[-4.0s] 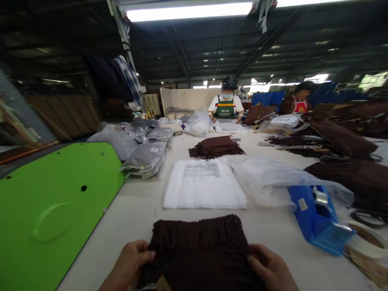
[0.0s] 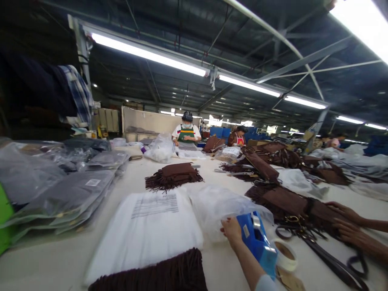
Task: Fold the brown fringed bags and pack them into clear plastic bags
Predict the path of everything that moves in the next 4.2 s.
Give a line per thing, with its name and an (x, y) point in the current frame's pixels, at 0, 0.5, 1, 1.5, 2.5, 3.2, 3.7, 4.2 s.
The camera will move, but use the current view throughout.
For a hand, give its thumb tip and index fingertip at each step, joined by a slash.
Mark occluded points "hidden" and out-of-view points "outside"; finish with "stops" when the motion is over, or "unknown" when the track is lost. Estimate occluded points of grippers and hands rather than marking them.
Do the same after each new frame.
brown fringed bag: (155, 277) (155, 277) outside outside outside outside outside outside
right hand: (220, 217)/(221, 217) (223, 217)/(223, 222) outside outside (172, 281)/(165, 274) outside unknown

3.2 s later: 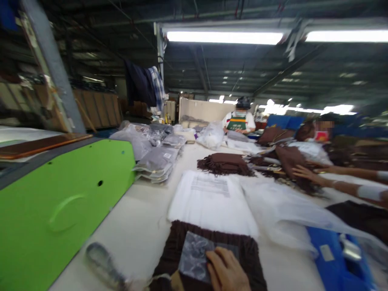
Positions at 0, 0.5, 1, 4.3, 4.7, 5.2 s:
small clear plastic sheet: (205, 257) (206, 254) (207, 252) (216, 261) stops
large clear plastic bag with printed text: (210, 200) (210, 200) (210, 200) (210, 200) (210, 200) (213, 192)

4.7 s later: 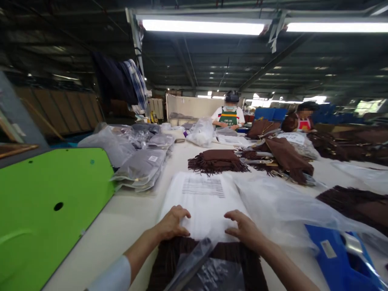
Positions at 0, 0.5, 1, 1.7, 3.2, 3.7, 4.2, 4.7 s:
brown fringed bag: (207, 268) (207, 268) (207, 268) (207, 268) (207, 268) (207, 268) (212, 284) (209, 290)
large clear plastic bag with printed text: (204, 202) (206, 200) (204, 201) (204, 202) (206, 205) (208, 206) (209, 205) (209, 209)
left hand: (186, 233)/(189, 219) (189, 218)/(188, 221) (193, 210)/(190, 216) (190, 220)/(188, 218) (158, 211)/(158, 217) (170, 207)/(166, 206) (166, 226)/(169, 224) (162, 230)/(167, 232)
right hand: (228, 230)/(225, 219) (221, 219)/(223, 223) (218, 216)/(220, 224) (215, 217)/(217, 220) (251, 226)/(252, 220) (252, 220)/(254, 217) (255, 239)/(251, 243) (259, 241)/(252, 248)

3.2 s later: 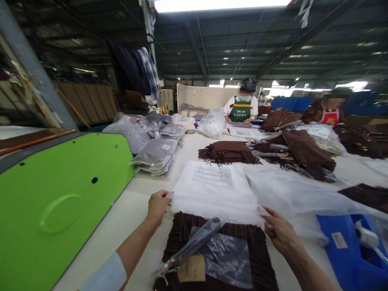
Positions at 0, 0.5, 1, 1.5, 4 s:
brown fringed bag: (213, 255) (213, 255) (217, 259) (215, 264) outside
large clear plastic bag with printed text: (215, 191) (218, 191) (218, 191) (218, 194) (216, 227)
left hand: (171, 193)/(172, 198) (182, 190)/(179, 189) (179, 205)/(182, 204) (176, 208)/(179, 211) outside/(162, 252)
right hand: (258, 212)/(260, 208) (260, 207)/(262, 205) (261, 223)/(257, 228) (265, 225)/(258, 232) outside

